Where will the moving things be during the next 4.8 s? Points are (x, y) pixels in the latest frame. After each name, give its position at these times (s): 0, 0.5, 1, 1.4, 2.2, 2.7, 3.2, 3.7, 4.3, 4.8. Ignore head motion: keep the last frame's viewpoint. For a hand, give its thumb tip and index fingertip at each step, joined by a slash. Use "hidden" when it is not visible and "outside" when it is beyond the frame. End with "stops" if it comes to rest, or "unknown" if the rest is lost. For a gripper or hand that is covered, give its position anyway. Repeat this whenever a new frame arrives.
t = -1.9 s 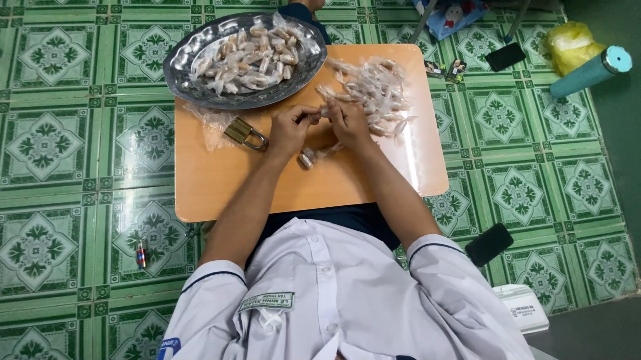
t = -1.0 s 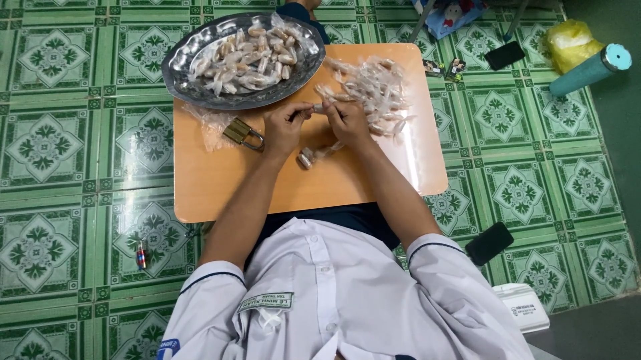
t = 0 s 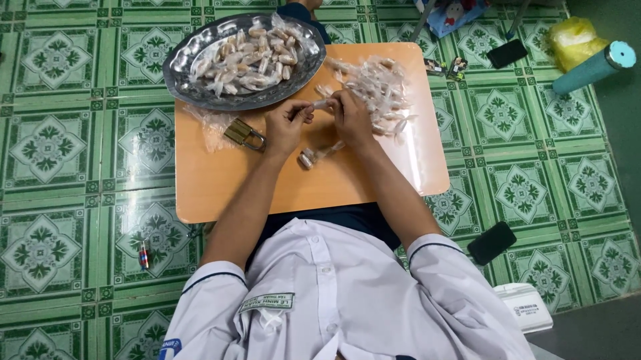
right hand: (330, 97)/(331, 100) (332, 98)/(334, 113) (323, 103)/(323, 94) (328, 101)/(329, 112) (324, 98)/(331, 114) (328, 98)/(324, 101) (331, 97)/(335, 112) (332, 92)/(330, 107) (324, 101)/(324, 107) (328, 101)/(330, 115)

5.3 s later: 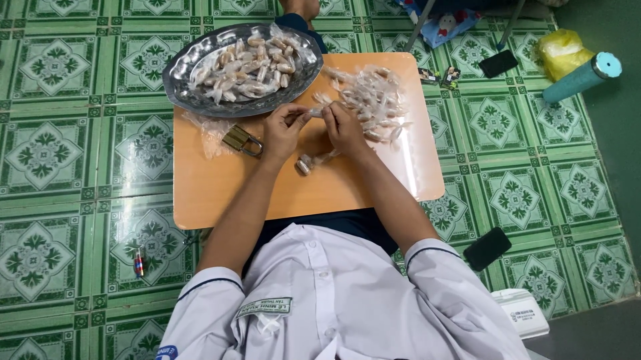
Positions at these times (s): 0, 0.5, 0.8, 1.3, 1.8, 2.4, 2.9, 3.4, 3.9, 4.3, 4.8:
left hand: (306, 111)/(305, 109) (303, 110)/(303, 109) (306, 110)/(304, 107) (309, 118)/(294, 93) (311, 124)/(294, 86) (305, 111)/(304, 97) (299, 102)/(302, 106) (303, 107)/(302, 107) (311, 110)/(308, 104) stops
right hand: (325, 107)/(329, 120) (322, 107)/(317, 108) (324, 107)/(317, 105) (319, 110)/(314, 105) (314, 116)/(313, 104) (321, 108)/(324, 99) (314, 114)/(317, 106) (313, 124)/(314, 113) (316, 115)/(313, 105) stops

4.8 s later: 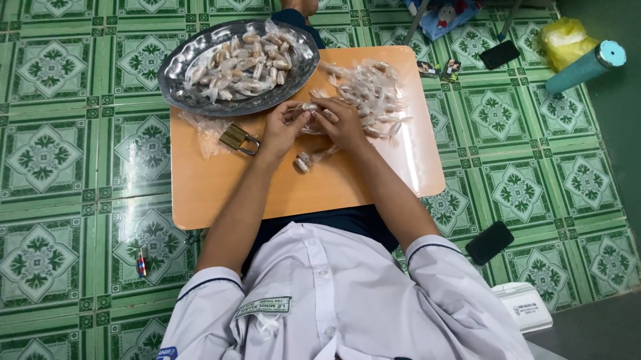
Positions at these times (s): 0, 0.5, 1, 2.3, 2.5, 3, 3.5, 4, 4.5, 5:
left hand: (308, 112)/(303, 101) (309, 113)/(305, 100) (296, 104)/(305, 104) (310, 110)/(306, 116) (309, 111)/(307, 118) (309, 110)/(306, 114) (306, 111)/(302, 114) (304, 112)/(300, 113) (303, 111)/(301, 113) (309, 114)/(306, 115)

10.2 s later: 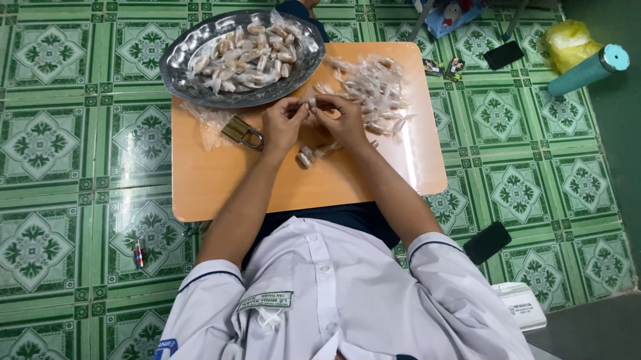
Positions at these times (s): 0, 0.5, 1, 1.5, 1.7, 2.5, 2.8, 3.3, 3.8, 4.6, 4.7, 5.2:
small candy in clear plastic wrapper: (311, 102) (310, 100) (307, 98) (309, 98) (307, 98) (305, 96) (305, 94) (295, 93) (299, 95) (300, 96) (301, 97) (290, 91)
left hand: (306, 106)/(303, 103) (315, 106)/(309, 101) (312, 103)/(312, 100) (309, 104)/(304, 95) (311, 105)/(304, 94) (307, 104)/(288, 82) (310, 104)/(287, 80) (300, 97)/(274, 80) (300, 99)/(286, 83) (310, 104)/(295, 81) (306, 102)/(294, 80) (295, 100)/(293, 82)
right hand: (313, 107)/(316, 94) (315, 107)/(315, 96) (316, 106)/(315, 93) (314, 106)/(315, 96) (315, 107)/(312, 97) (313, 108)/(313, 98) (314, 107)/(313, 96) (308, 109)/(308, 102) (321, 101)/(312, 89) (320, 104)/(315, 93) (320, 102)/(316, 90) (509, 33)/(503, 27)

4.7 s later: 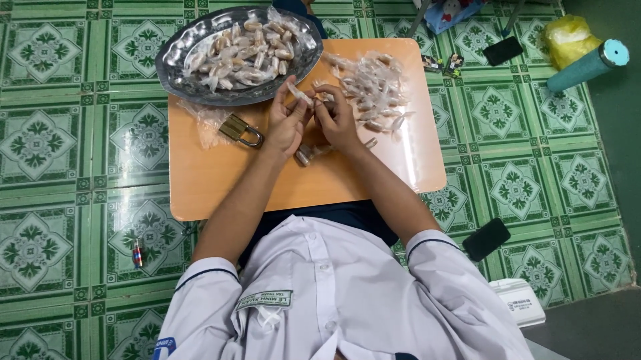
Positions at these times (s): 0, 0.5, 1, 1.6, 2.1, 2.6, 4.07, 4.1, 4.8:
small candy in clear plastic wrapper: (299, 95) (288, 89) (292, 91) (301, 109) (313, 110) (316, 110) (304, 105) (303, 104) (284, 94)
left hand: (304, 100)/(292, 78) (293, 98)/(291, 79) (293, 94)/(300, 87) (309, 108)/(318, 101) (316, 119)/(315, 89) (323, 116)/(318, 97) (308, 108)/(312, 106) (304, 104)/(309, 104) (282, 88)/(287, 96)
right hand: (318, 100)/(314, 88) (509, 30)/(502, 23) (497, 19)/(495, 12) (306, 105)/(298, 104) (313, 106)/(318, 117) (317, 99)/(323, 116) (323, 102)/(328, 114) (321, 105)/(326, 112) (301, 118)/(304, 116)

